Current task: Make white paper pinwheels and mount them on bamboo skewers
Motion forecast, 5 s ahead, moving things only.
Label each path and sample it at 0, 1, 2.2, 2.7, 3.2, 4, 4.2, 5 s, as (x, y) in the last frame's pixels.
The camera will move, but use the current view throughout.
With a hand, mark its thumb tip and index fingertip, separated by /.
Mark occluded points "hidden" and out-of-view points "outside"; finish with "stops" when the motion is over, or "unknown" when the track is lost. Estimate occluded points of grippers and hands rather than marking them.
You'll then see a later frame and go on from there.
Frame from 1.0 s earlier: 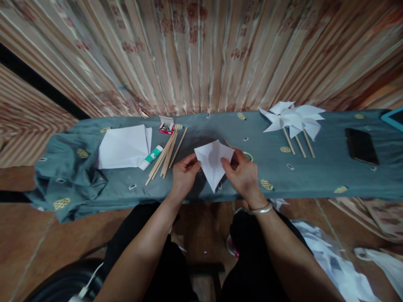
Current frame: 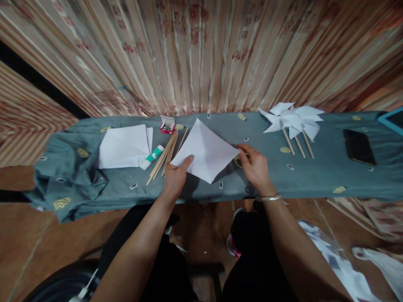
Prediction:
creased white paper square: (205, 152) (173, 139) (172, 139) (174, 137) (177, 136) (185, 141) stops
green-handled scissors: (238, 160) (227, 166) (212, 184) (224, 182) (207, 194) (211, 183) stops
left hand: (194, 155)/(190, 152) (163, 144)/(161, 144) (165, 146)/(164, 152) unknown
right hand: (238, 150)/(233, 149) (229, 175)/(228, 169) (215, 189)/(212, 182) (229, 181)/(215, 187) (214, 202)/(200, 196) (207, 191)/(203, 186) stops

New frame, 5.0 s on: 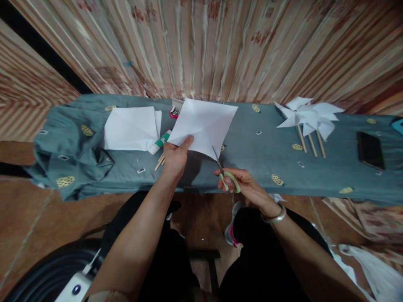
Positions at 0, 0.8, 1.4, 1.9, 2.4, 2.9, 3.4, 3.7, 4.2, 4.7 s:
creased white paper square: (203, 128) (201, 127) (200, 127) (206, 129) (209, 132) (210, 132) (212, 133) (214, 135) (214, 135) (202, 132)
green-handled scissors: (224, 172) (222, 172) (222, 172) (224, 170) (225, 170) (225, 170) (226, 170) (227, 170) (226, 170) (233, 176)
left hand: (195, 135)/(191, 134) (194, 135)/(189, 135) (194, 136)/(187, 134) (198, 139)/(193, 138) (201, 140)/(195, 134) (202, 141)/(195, 132) (203, 143)/(197, 135) (205, 144)/(198, 134) (204, 144)/(198, 134) (194, 139)/(188, 132)
right hand: (221, 179)/(214, 176) (219, 182)/(213, 176) (218, 181)/(212, 175) (219, 181)/(214, 172) (220, 182)/(215, 173) (220, 180)/(217, 174) (220, 178)/(217, 177) (219, 178)/(224, 180) (220, 177)/(223, 179) (234, 191)/(224, 182)

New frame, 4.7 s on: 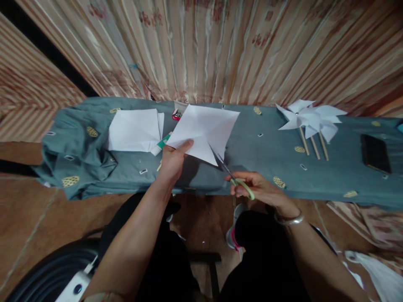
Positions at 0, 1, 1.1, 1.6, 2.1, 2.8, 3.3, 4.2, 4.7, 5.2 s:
creased white paper square: (203, 133) (232, 146) (235, 141) (225, 143) (199, 124) (200, 121) (202, 123) (200, 122) stops
green-handled scissors: (234, 178) (264, 142) (269, 139) (259, 141) (234, 166) (222, 179) stops
left hand: (196, 141)/(190, 133) (215, 156)/(211, 145) (215, 154)/(209, 146) (215, 147)/(210, 144) (191, 132)/(186, 129) (189, 130)/(187, 127) (191, 133)/(189, 131) (189, 132)/(187, 130) stops
right hand: (234, 193)/(225, 183) (245, 148)/(248, 146) (249, 145)/(252, 144) (240, 146)/(244, 145) (225, 172)/(222, 168) (215, 191)/(212, 185) (217, 188)/(211, 183) (213, 189)/(211, 182) stops

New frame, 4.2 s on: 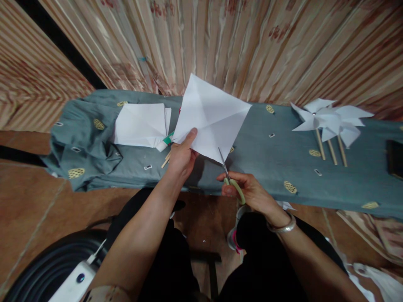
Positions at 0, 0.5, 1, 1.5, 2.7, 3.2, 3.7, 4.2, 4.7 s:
creased white paper square: (210, 118) (209, 118) (208, 118) (207, 117) (223, 130) stops
left hand: (197, 128)/(195, 126) (197, 128)/(193, 127) (196, 128)/(193, 127) (196, 128)/(193, 125) (211, 137)/(204, 130) stops
right hand: (220, 191)/(218, 183) (219, 190)/(218, 181) (219, 189)/(217, 182) (218, 189)/(217, 182) (221, 183)/(220, 180) stops

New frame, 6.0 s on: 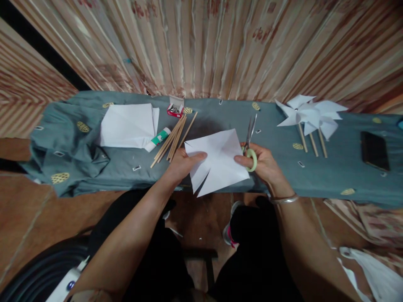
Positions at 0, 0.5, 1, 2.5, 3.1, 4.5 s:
creased white paper square: (217, 160) (224, 142) (217, 130) (198, 107) (200, 109) (194, 109)
green-handled scissors: (249, 147) (259, 141) (250, 134) (212, 163) stops
left hand: (208, 155)/(206, 149) (203, 142)/(208, 146) (225, 146)/(221, 140) (198, 118)/(193, 118) (200, 120)/(195, 120) (194, 120)/(189, 119)
right hand: (234, 158)/(234, 149) (240, 147)/(243, 142) (233, 136)/(235, 134) (204, 167)/(201, 169) (205, 166)/(201, 167) (199, 169)/(201, 168)

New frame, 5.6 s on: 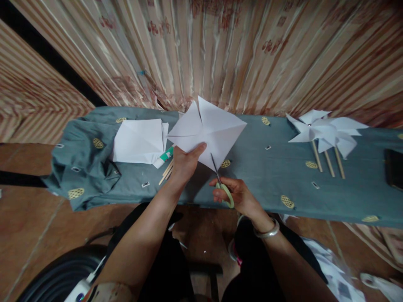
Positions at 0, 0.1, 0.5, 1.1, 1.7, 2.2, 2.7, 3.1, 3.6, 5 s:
creased white paper square: (207, 133) (208, 134) (215, 139) (214, 138) (212, 138) (213, 140) (212, 140) (212, 140) (211, 140) (224, 167)
green-handled scissors: (220, 183) (221, 182) (223, 180) (224, 180) (223, 179) (224, 179) (224, 178) (224, 179) (223, 179) (266, 159)
right hand: (210, 192)/(210, 188) (211, 190)/(210, 187) (214, 186)/(209, 183) (213, 187)/(211, 183) (211, 186)/(211, 183) (212, 187)/(211, 182) (211, 185)/(211, 184) (211, 186)/(212, 184) (210, 185)/(212, 184) (253, 165)/(252, 159)

